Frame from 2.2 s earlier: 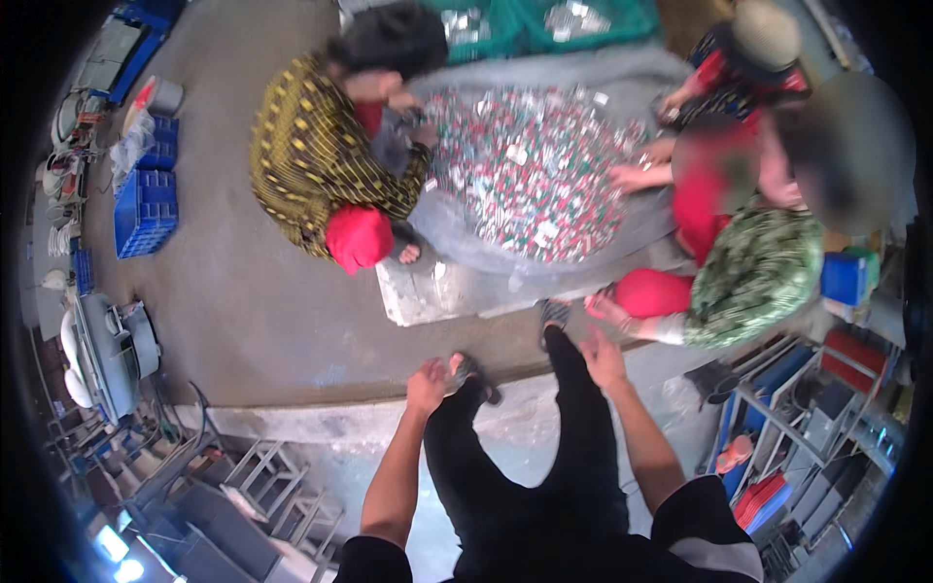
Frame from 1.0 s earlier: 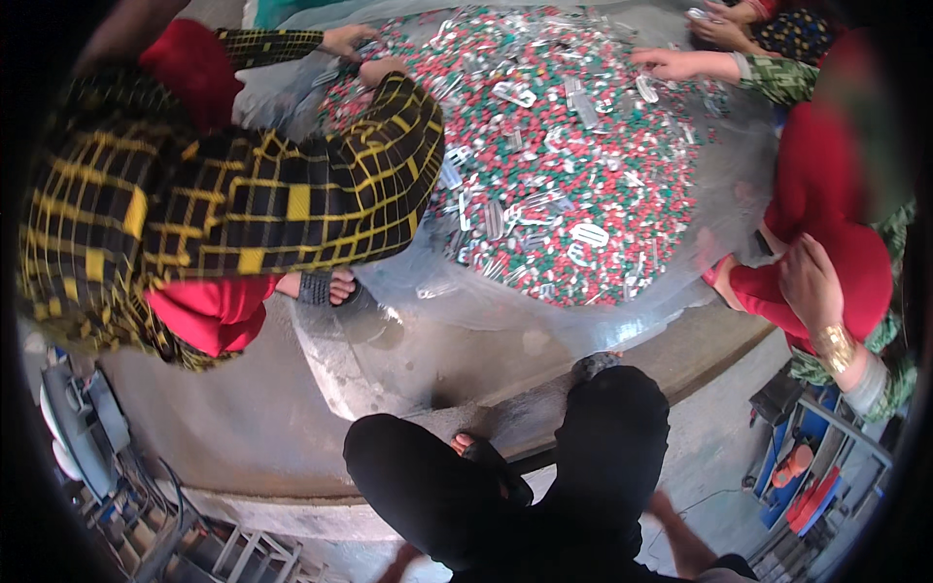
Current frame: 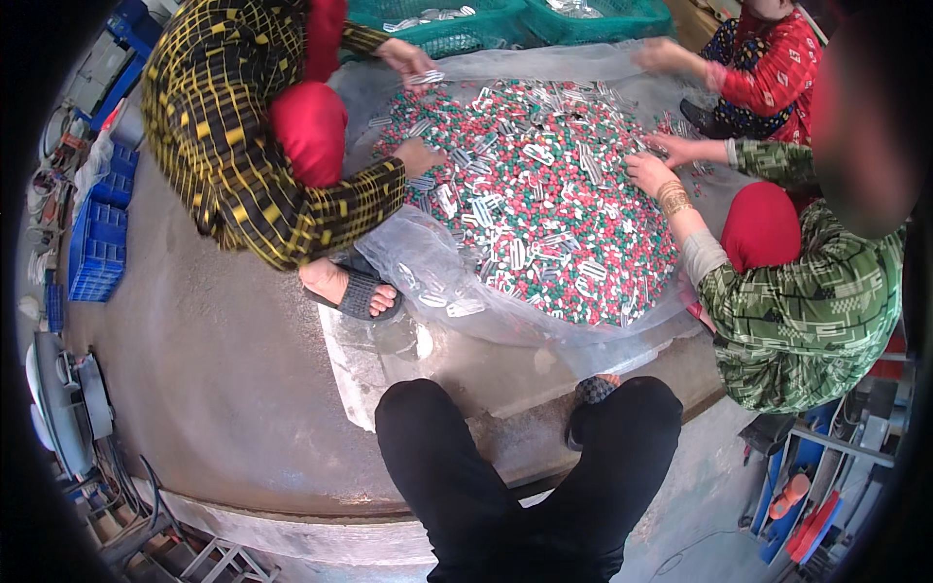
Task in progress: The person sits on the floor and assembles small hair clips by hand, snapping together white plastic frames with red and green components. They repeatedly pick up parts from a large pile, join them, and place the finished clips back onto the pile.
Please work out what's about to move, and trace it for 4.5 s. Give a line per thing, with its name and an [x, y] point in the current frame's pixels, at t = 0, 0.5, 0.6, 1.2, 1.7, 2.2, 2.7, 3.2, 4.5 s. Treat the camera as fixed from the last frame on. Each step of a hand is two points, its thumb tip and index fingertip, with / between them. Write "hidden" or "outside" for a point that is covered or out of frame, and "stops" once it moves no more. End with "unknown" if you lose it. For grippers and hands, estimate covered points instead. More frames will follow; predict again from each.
silver slotted metal buckle: hidden hidden hidden hidden hidden [545, 304] [500, 299] [513, 296] [564, 334]
silver slotted metal buckle: hidden hidden hidden hidden hidden hidden hidden [510, 300] [561, 338]
left hand: [396, 353]/[391, 353] [376, 433]/[376, 431] [387, 465]/[386, 464] [489, 373]/[495, 344] [531, 348]/[526, 333] [522, 305]/[525, 305] [481, 326]/[473, 315] [510, 316]/[495, 299] [572, 356]/[567, 303]
right hand: [633, 197]/[630, 195] [652, 434]/[649, 433] [640, 508]/[639, 510] [569, 322]/[566, 302] [562, 344]/[550, 327] [559, 308]/[558, 298] [522, 314]/[511, 301] [522, 305]/[518, 290] [571, 331]/[576, 309]

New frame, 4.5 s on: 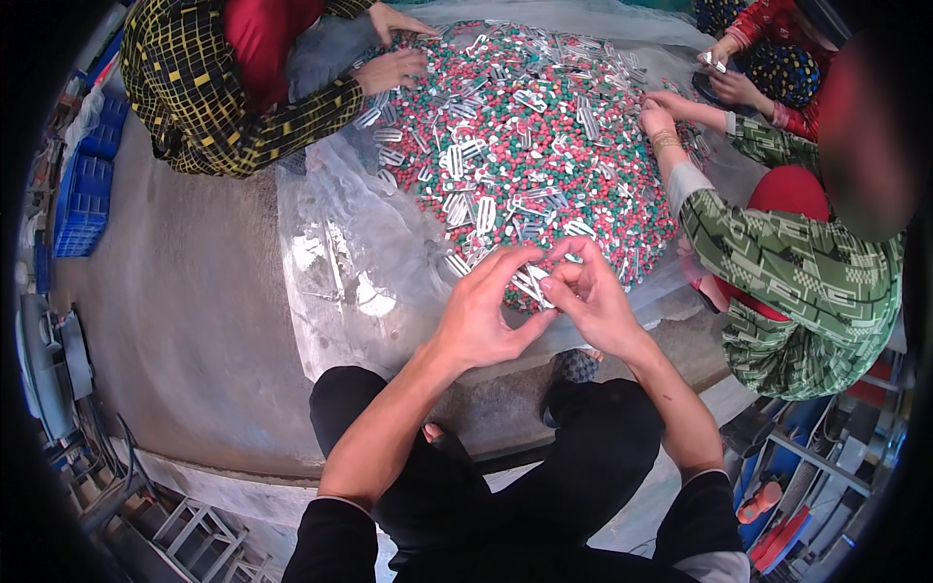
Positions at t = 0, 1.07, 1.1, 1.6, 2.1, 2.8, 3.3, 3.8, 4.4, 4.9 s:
silver slotted metal buckle: [535, 284] [517, 315] [516, 318] [513, 343] [516, 323] [547, 346] [547, 342] [552, 350] [552, 336] [529, 362]
silver slotted metal buckle: [531, 289] [522, 327] [518, 329] [512, 353] [522, 332] [546, 352] [543, 352] [551, 360] [550, 342] [536, 370]
left hand: [543, 312]/[541, 246] [520, 346]/[537, 275] [517, 348]/[535, 278] [515, 377]/[531, 319] [530, 361]/[515, 298] [535, 373]/[570, 312] [550, 388]/[558, 302] [555, 395]/[570, 304] [553, 384]/[566, 284] [547, 391]/[548, 320]
right hand: [543, 283]/[551, 257] [530, 319]/[536, 349] [528, 322]/[536, 353] [525, 335]/[547, 368] [533, 307]/[542, 350] [563, 335]/[571, 364] [559, 324]/[559, 348] [563, 331]/[564, 351] [569, 322]/[564, 348] [540, 344]/[544, 369]

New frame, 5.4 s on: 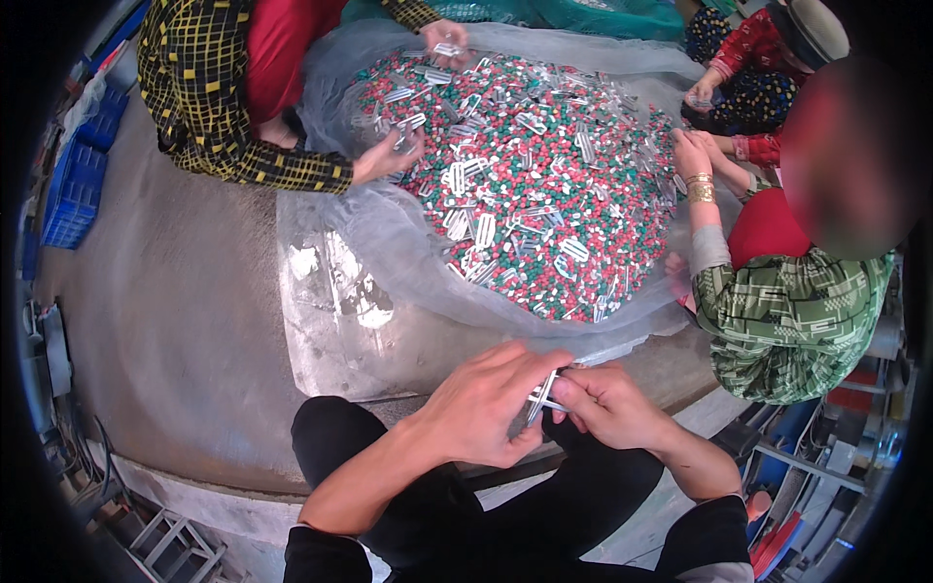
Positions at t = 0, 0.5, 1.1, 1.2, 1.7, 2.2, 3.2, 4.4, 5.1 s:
silver slotted metal buckle: [547, 396] [530, 425] [545, 433] [548, 434] [556, 420] [553, 343] [511, 334] [561, 318] [557, 269]
silver slotted metal buckle: [541, 396] [528, 430] [535, 442] [536, 444] [562, 426] [552, 339] [502, 338] [547, 323] [540, 264]
left hand: [532, 412]/[564, 356] [552, 447]/[565, 393] [538, 441]/[590, 398] [542, 441]/[588, 396] [564, 455]/[560, 382] [542, 360]/[545, 299] [502, 340]/[494, 320] [538, 338]/[540, 292] [534, 275]/[533, 233]
right hand: [554, 388]/[557, 412] [542, 418]/[552, 433] [553, 435]/[563, 451] [554, 431]/[565, 447] [565, 396]/[588, 428] [566, 339]/[564, 379] [509, 337]/[519, 322] [570, 319]/[578, 295] [551, 271]/[565, 266]

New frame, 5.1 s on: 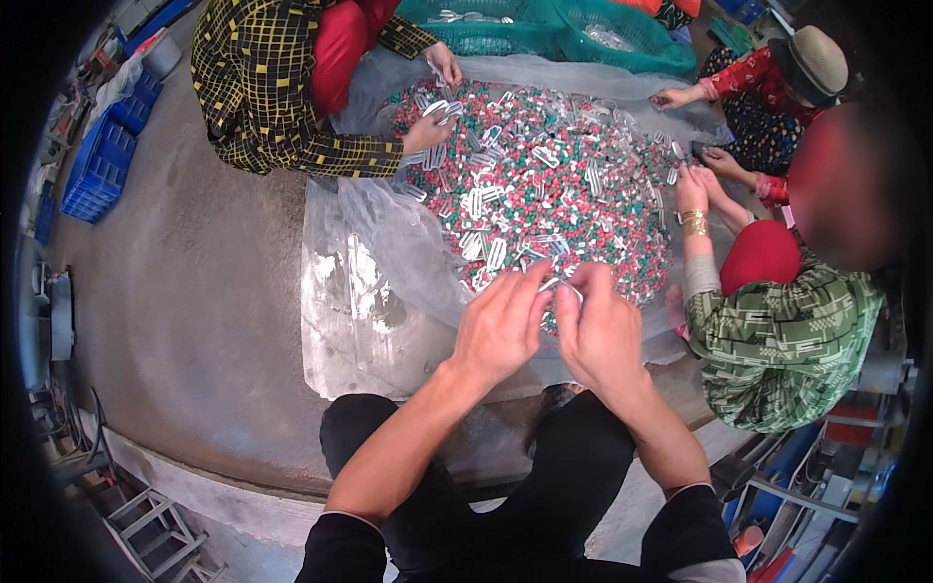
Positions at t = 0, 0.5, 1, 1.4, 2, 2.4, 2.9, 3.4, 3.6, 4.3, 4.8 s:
silver slotted metal buckle: [566, 289] [554, 290] [542, 291] [533, 292] [518, 272] [525, 278] [534, 287] [544, 296] [534, 280] [517, 354] [525, 381]
silver slotted metal buckle: [551, 284] [545, 291] [538, 298] [533, 303] [515, 278] [521, 285] [530, 294] [539, 304] [523, 287] [521, 381] [523, 393]
left hand: [546, 293]/[547, 257] [518, 265]/[519, 258] [518, 267]/[515, 272] [526, 337]/[526, 260] [510, 301]/[508, 259] [521, 317]/[532, 283] [535, 289]/[538, 277] [525, 296]/[516, 336] [515, 283]/[509, 329] [506, 381]/[508, 416] [511, 391]/[494, 438]
right hand: [560, 291]/[573, 288] [530, 271]/[537, 296] [528, 272]/[537, 306] [562, 260]/[548, 321] [535, 281]/[528, 305] [527, 321]/[533, 326] [550, 287]/[548, 313] [563, 268]/[543, 307] [521, 290]/[535, 259] [525, 410]/[529, 370] [509, 421]/[511, 346]

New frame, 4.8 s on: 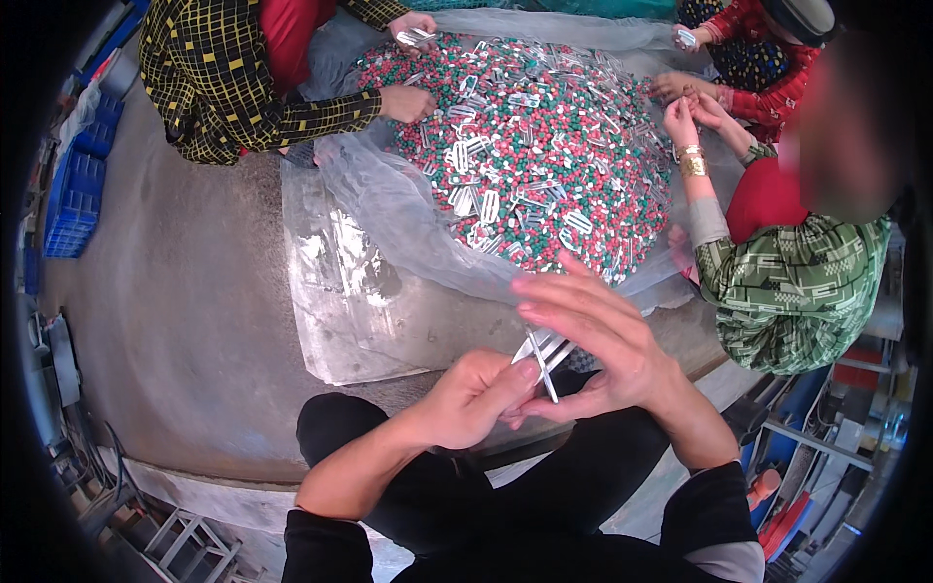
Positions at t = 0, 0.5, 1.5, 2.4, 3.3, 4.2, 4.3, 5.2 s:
silver slotted metal buckle: [541, 350] [549, 379] [555, 398] [581, 407] [541, 280] [548, 284] [550, 294] [597, 290]
silver slotted metal buckle: [542, 366] [565, 384] [579, 397] [578, 419] [540, 297] [542, 281] [545, 289] [591, 284]
left hand: [527, 363]/[514, 415] [539, 388]/[520, 430] [546, 400]/[543, 420] [565, 404]/[556, 416] [526, 309]/[543, 351] [530, 296]/[544, 358] [537, 302]/[548, 366] [580, 327]/[561, 297]
right hand: [529, 396]/[524, 314] [569, 401]/[536, 355] [573, 414]/[556, 363] [564, 441]/[570, 389] [547, 324]/[544, 229] [564, 273]/[568, 240] [570, 277]/[571, 247] [629, 249]/[573, 251]

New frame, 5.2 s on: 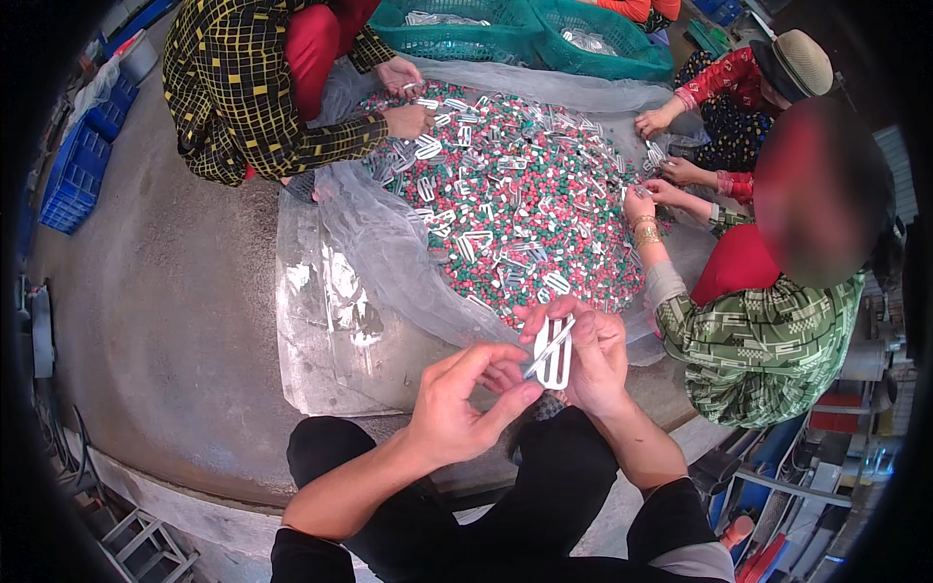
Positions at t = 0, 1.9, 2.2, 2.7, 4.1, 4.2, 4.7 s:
silver slotted metal buckle: [554, 354] hidden hidden [493, 349] [500, 279] [503, 271] hidden
silver slotted metal buckle: [550, 348] hidden hidden [518, 351] [508, 289] [491, 281] hidden
left hand: [537, 386]/[523, 358] [486, 348]/[475, 356] [491, 346]/[480, 354] [483, 342]/[476, 352] [494, 285]/[501, 287] [488, 275]/[495, 277] [500, 178]/[492, 179]
right hand: [586, 320]/[536, 318] [493, 359]/[501, 354] [493, 359]/[505, 355] [524, 350]/[532, 348] [521, 305]/[517, 269] [529, 294]/[533, 264] [559, 306]/[563, 290]

